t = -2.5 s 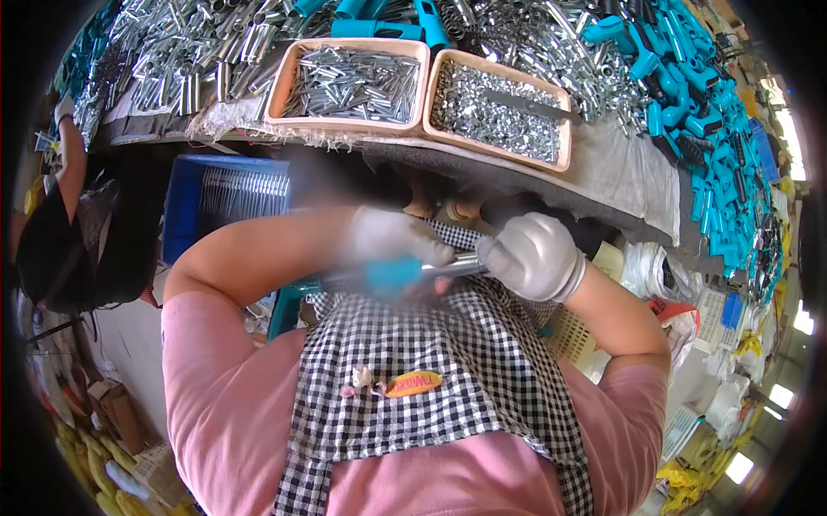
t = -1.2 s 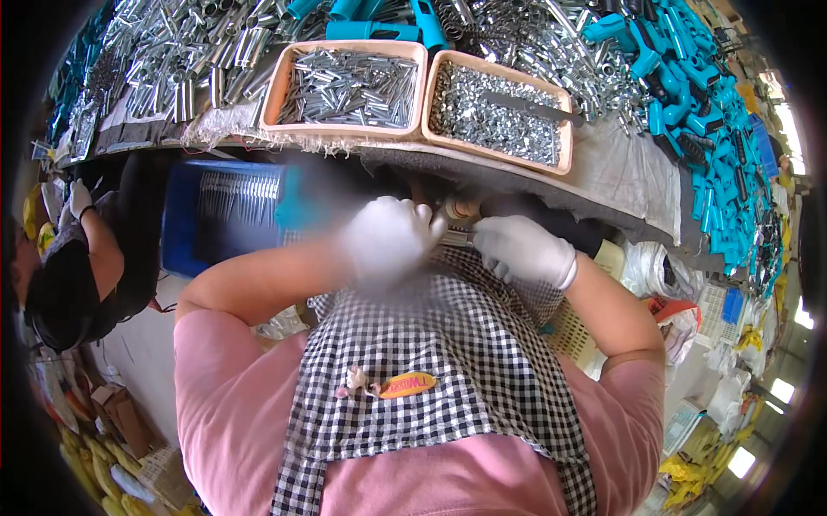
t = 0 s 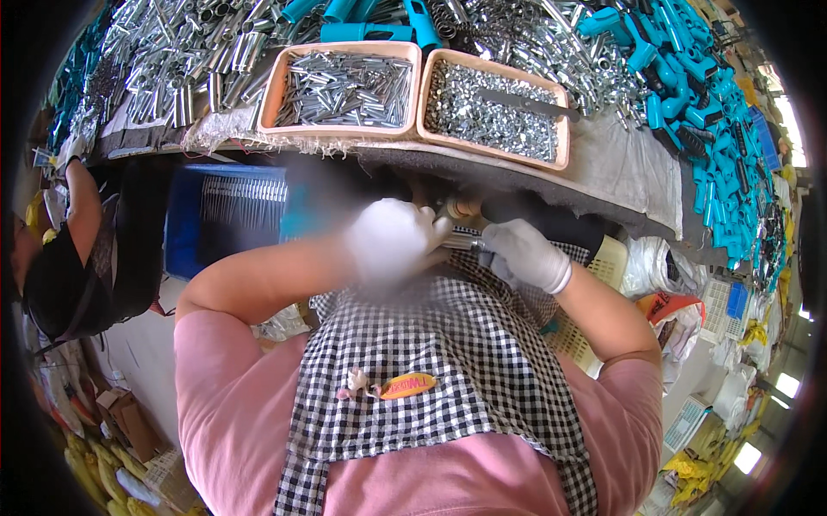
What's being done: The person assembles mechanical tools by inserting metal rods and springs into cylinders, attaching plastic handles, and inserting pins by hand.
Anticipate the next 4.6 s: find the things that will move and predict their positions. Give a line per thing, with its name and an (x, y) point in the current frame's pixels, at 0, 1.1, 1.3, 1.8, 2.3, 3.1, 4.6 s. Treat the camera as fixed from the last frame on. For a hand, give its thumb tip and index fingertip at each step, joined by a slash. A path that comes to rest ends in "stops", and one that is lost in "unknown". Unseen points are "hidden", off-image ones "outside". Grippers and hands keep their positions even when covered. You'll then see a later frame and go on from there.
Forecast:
teal and metal tool assembly: (388, 232) (430, 249) (392, 241) (390, 241) (430, 254) (384, 238) (485, 235)
left hand: (438, 260)/(430, 235) (434, 277)/(429, 248) (441, 265)/(430, 241) (439, 263)/(427, 244) (437, 281)/(428, 259) (430, 265)/(423, 241) (480, 213)/(489, 219)
right hand: (473, 248)/(481, 245) (474, 262)/(477, 228) (477, 254)/(480, 259) (474, 246)/(480, 256) (479, 263)/(484, 249) (462, 261)/(481, 260) (479, 225)/(474, 228)

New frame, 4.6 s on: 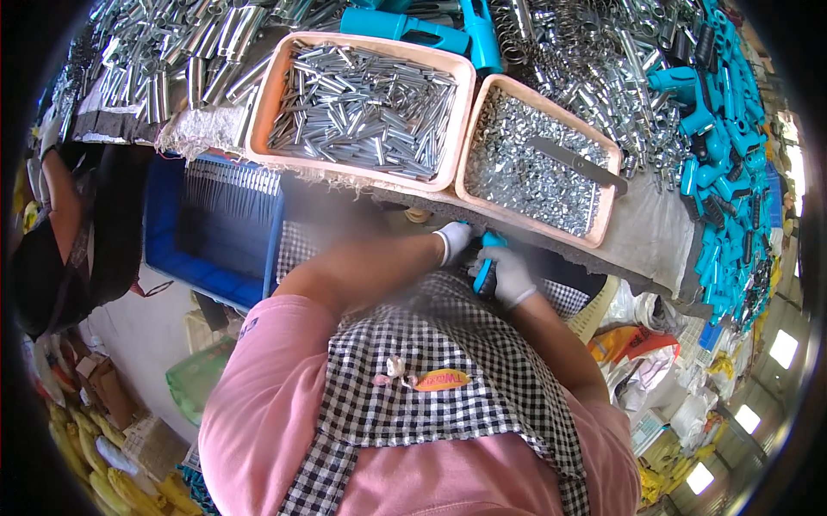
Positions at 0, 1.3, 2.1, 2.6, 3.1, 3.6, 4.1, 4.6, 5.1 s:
teal and metal tool assembly: (486, 255) (483, 270) (531, 319) (544, 308) hidden hidden hidden hidden hidden
steel cylinder body: hidden hidden hidden hidden hidden hidden (661, 158) (558, 229) (559, 296)
short steel insert: hidden hidden hidden hidden hidden hidden outside (568, 223) hidden
left hand: (483, 229)/(491, 235) (450, 187)/(467, 205) (544, 204)/(570, 177) (530, 179)/(549, 159) (546, 208)/(558, 186) (534, 157)/(548, 135) (504, 6)/outside (562, 228)/(569, 190) (589, 172)/(566, 115)
right hand: (483, 248)/(477, 249) (512, 315)/(502, 272) (522, 328)/(520, 330) (543, 314)/(562, 309) (593, 288)/(594, 281) (630, 81)/(646, 57) (668, 148)/(661, 128) (531, 245)/(551, 205) (544, 313)/(551, 255)

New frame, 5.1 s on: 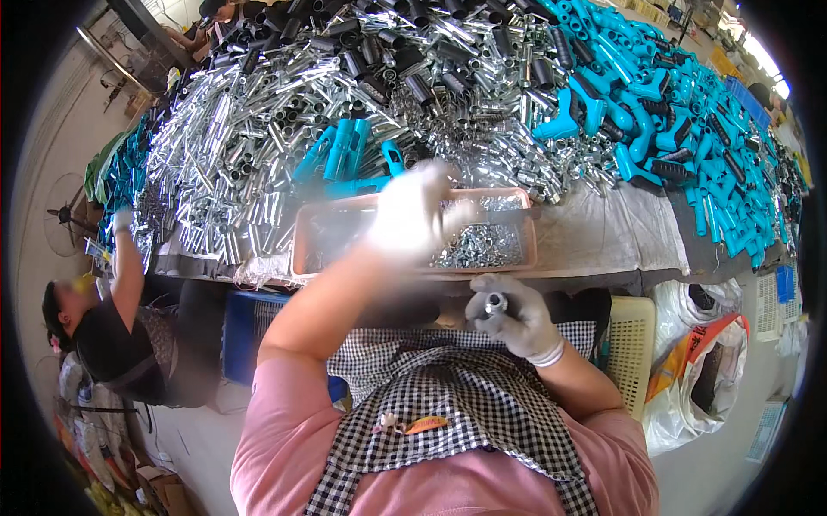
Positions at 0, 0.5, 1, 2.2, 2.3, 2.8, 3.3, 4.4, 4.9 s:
steel cylinder body: (495, 304) (520, 268) (503, 269) (461, 326) (459, 327) (445, 331) (447, 329) (453, 328) (467, 327)
shiny steel tube: hidden hidden (297, 208) (438, 329) (433, 328) (422, 335) (422, 330) (424, 323) (441, 319)
thin metal rod: hidden hidden hidden hidden hidden hidden (300, 312) (358, 316) (402, 307)
left hand: (475, 215)/(452, 191) (349, 164)/(348, 177) (306, 199)/(317, 206) (445, 344)/(442, 317) (438, 343)/(436, 317) (429, 353)/(427, 324) (306, 303)/(299, 305) (330, 304)/(328, 301) (384, 297)/(395, 299)
right hand: (484, 319)/(476, 280) (530, 279)/(515, 268) (498, 286)/(496, 264) (458, 334)/(446, 292) (462, 337)/(444, 299) (442, 357)/(425, 295) (445, 346)/(447, 325) (450, 341)/(455, 322) (462, 339)/(468, 321)

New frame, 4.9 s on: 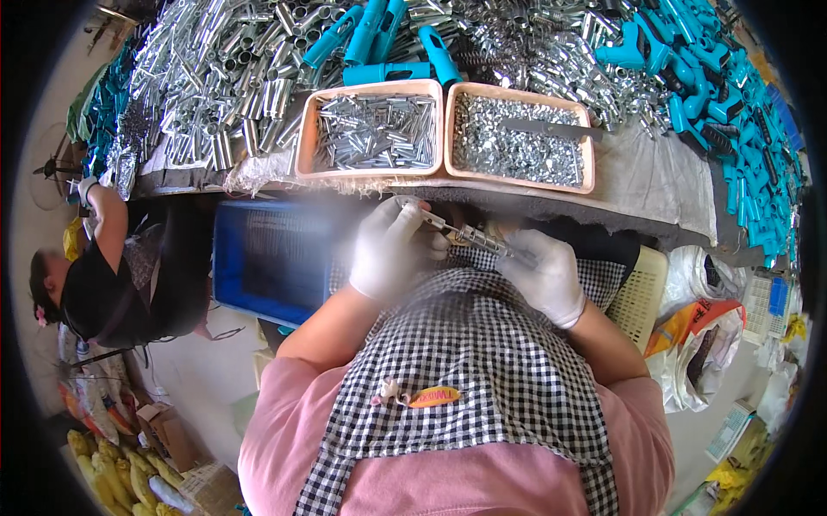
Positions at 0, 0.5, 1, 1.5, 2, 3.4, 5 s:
steel cylinder body: (505, 249) (503, 253) (493, 247) (514, 243) (521, 231) hidden hidden
shiny steel tube: (476, 236) (469, 241) (463, 234) (481, 227) (493, 210) hidden hidden
teal plastic sleeve housing: (388, 72) (388, 72) (388, 72) (388, 72) (375, 63) (511, 229) (511, 248)
left hand: (413, 204)/(424, 207) (434, 214)/(446, 222) (439, 214)/(452, 220) (419, 91)/(408, 54) (387, 53)/(374, 11) (409, 147)/(418, 127) (491, 269)/(494, 225)
right hand: (499, 263)/(507, 242) (499, 271)/(504, 247) (495, 269)/(497, 233) (506, 260)/(516, 236) (518, 246)/(527, 228) (512, 263)/(523, 243) (524, 276)/(538, 228)

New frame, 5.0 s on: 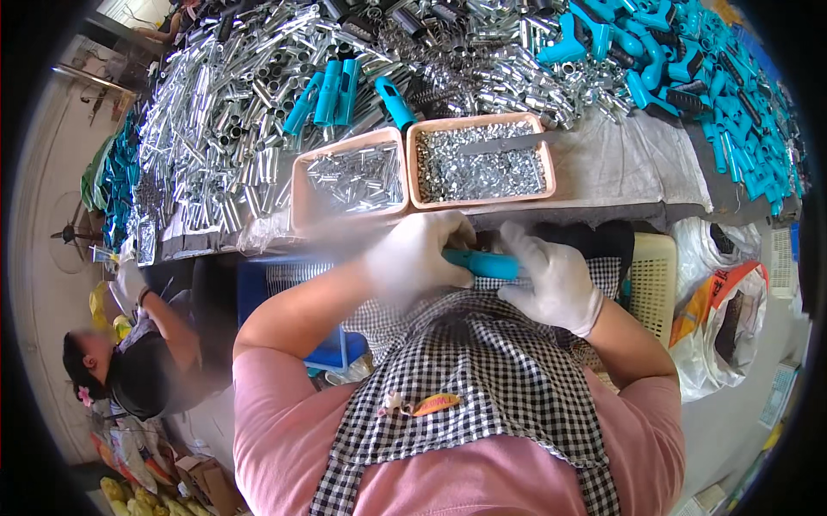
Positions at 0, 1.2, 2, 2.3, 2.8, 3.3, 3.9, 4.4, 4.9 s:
steel cylinder body: hidden hidden hidden hidden hidden hidden hidden (546, 262) (527, 276)
teal plastic sleeve housing: (482, 263) (506, 249) (537, 203) (519, 205) (507, 205) (491, 244) (496, 250) (523, 185) (487, 202)
left hand: (467, 286)/(466, 245) (483, 260)/(487, 237) (462, 167)/(448, 166) (468, 177)/(454, 170) (449, 167)/(448, 156) (479, 254)/(488, 216) (474, 263)/(469, 239) (354, 41)/(372, 8) (356, 50)/(349, 15)
right hand: (502, 286)/(501, 239) (517, 269)/(517, 239) (551, 244)/(544, 201) (537, 241)/(527, 202) (531, 231)/(513, 205) (507, 268)/(489, 230) (509, 276)/(508, 225) (549, 219)/(522, 184) (526, 226)/(486, 202)

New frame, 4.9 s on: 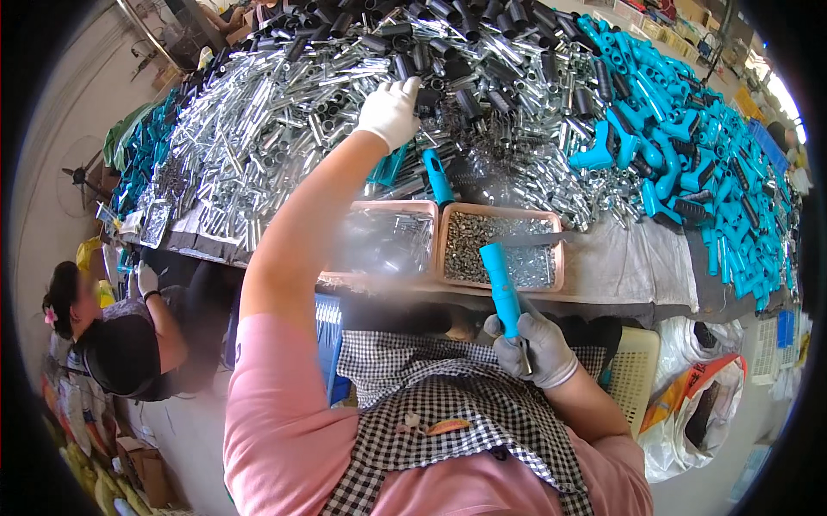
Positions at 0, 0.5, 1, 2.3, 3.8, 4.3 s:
steel cylinder body: (523, 357) (513, 366) (486, 382) hidden hidden hidden
teal plastic sleeve housing: (501, 289) (493, 298) (465, 332) (454, 300) hidden hidden
black ribbed grip sleeve: (403, 68) (391, 68) (451, 301) (423, 307) (421, 329) (433, 320)
teal pistol-grip handle: (594, 151) (594, 151) (594, 151) (594, 151) (588, 142) (522, 314)
left hand: (411, 116)/(413, 80) (406, 89)/(402, 77) (445, 303)/(459, 280) (473, 315)/(477, 291) (463, 337)/(453, 319) (453, 321)/(454, 302)
right hand: (532, 315)/(498, 288) (519, 325)/(488, 296) (482, 344)/(456, 324) (514, 163)/(522, 139) (614, 149)/(600, 129) (570, 304)/(547, 273)

